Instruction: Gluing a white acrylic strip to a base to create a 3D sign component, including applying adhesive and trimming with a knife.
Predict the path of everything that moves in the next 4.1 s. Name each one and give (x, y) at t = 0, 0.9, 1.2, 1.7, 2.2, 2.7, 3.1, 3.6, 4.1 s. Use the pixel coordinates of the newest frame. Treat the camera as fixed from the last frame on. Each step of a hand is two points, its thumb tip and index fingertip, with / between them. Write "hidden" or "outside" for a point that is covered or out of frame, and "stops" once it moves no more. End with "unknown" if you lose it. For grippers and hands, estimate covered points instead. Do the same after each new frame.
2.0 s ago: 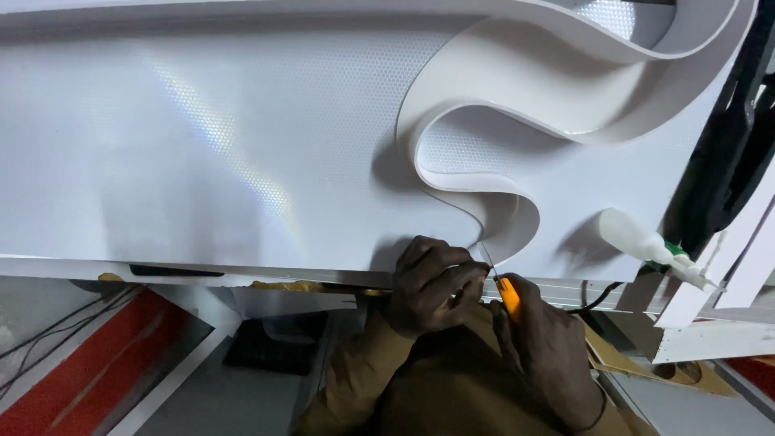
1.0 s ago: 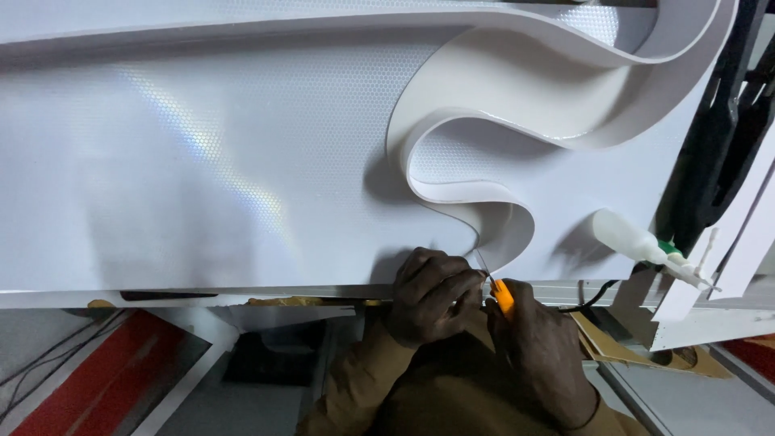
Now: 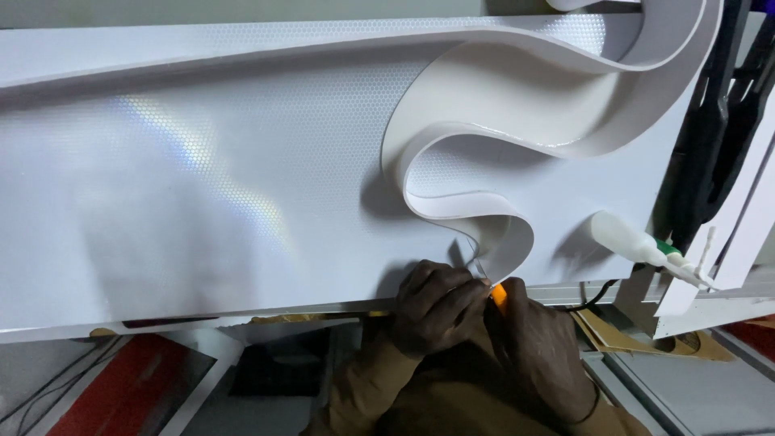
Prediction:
orange utility knife: (498, 294) (496, 297) (493, 293) (521, 316) (540, 335) (593, 323) (555, 326) (538, 323) (536, 334)
small white acrylic offcut: hidden hidden hidden (439, 264) (490, 297) (576, 249) stops
left hand: (486, 283)/(483, 281) (481, 289)/(480, 289) (469, 283)/(468, 284) (434, 286)/(428, 285) (502, 339)/(504, 329) (474, 288)/(489, 274) (491, 274)/(495, 265) (471, 276)/(477, 264) (487, 271)/(497, 264)
right hand: (491, 313)/(506, 293) (488, 318)/(501, 292) (484, 313)/(501, 294) (509, 334)/(513, 310) (513, 339)/(518, 326) (572, 323)/(593, 301) (540, 340)/(549, 306) (525, 345)/(530, 304) (526, 353)/(529, 315)

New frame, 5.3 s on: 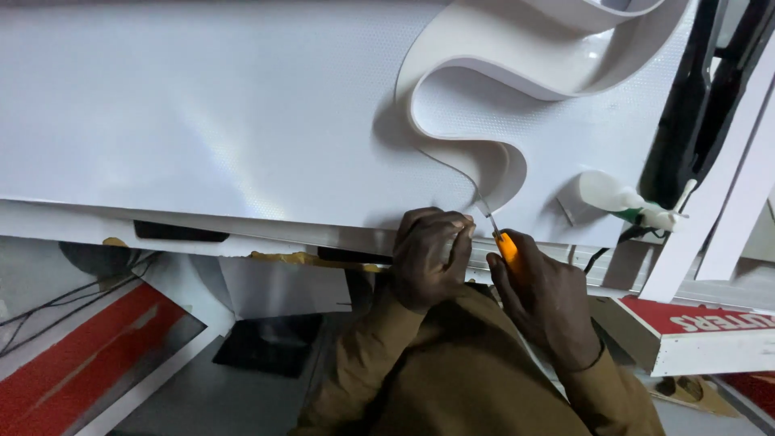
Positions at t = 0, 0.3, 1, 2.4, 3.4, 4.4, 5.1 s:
orange utility knife: (507, 251) (506, 248) (503, 250) (498, 240) (496, 233) (503, 254) (505, 255)
left hand: (471, 225)/(464, 227) (472, 215)/(457, 206) (472, 214)/(447, 204) (476, 213)/(447, 208) (486, 215)/(478, 211) (487, 216)/(474, 217) (417, 188)/(414, 189)
right hand: (490, 262)/(501, 237) (492, 261)/(503, 238) (492, 260)/(508, 246) (486, 255)/(506, 243) (491, 267)/(502, 234) (497, 254)/(490, 224) (499, 260)/(498, 226)

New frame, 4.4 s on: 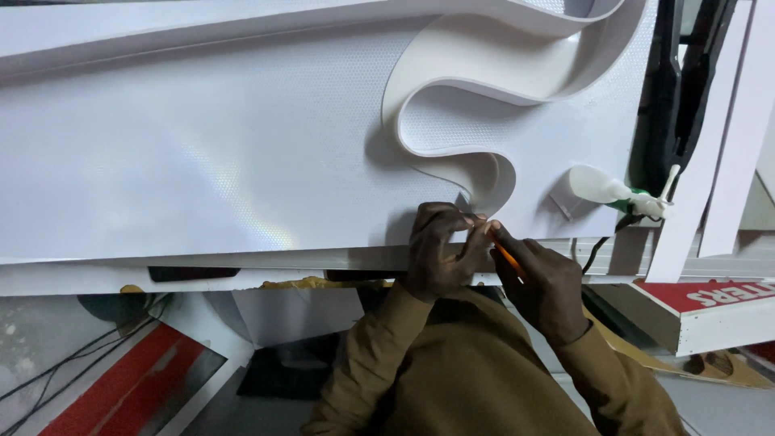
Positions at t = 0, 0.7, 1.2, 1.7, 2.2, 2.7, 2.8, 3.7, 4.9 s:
orange utility knife: (506, 256) (509, 256) (516, 266) (521, 259) (539, 267) (529, 265) (527, 263) (521, 260) (517, 258)
small white acrylic offcut: hidden (422, 211) (422, 167) (422, 167) (422, 167) (422, 167) (422, 167) (422, 167) hidden
left hand: (485, 222)/(473, 225) (414, 204)/(412, 206) (464, 207)/(465, 210) (476, 211)/(473, 207) (476, 207)/(481, 195) (471, 204)/(480, 183) (466, 202)/(477, 183) (476, 211)/(467, 212) (477, 214)/(468, 213)
right hand: (501, 255)/(490, 228) (504, 262)/(498, 229) (505, 276)/(517, 245) (510, 270)/(523, 238) (523, 276)/(538, 243) (517, 283)/(527, 245) (515, 281)/(526, 243) (505, 275)/(516, 238) (508, 276)/(514, 236)

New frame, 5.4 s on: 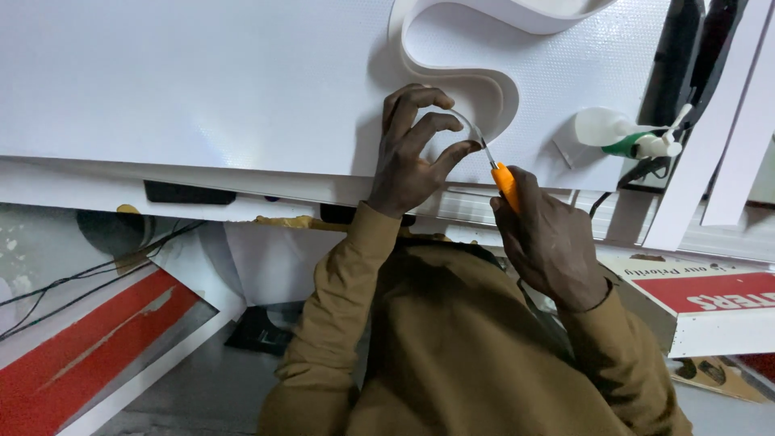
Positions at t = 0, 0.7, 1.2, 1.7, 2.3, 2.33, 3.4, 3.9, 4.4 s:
left hand: (476, 141)/(459, 130) (475, 139)/(455, 130) (477, 142)/(453, 131) (477, 141)/(452, 132) (452, 128)/(456, 120) (455, 128)/(459, 115) (440, 122)/(473, 85) stops
right hand: (497, 207)/(507, 172) (495, 207)/(508, 177) (493, 203)/(507, 177) (489, 199)/(504, 176) (496, 202)/(511, 166) (496, 201)/(511, 166) (494, 191)/(509, 165) (491, 189)/(506, 164) (496, 194)/(514, 168)

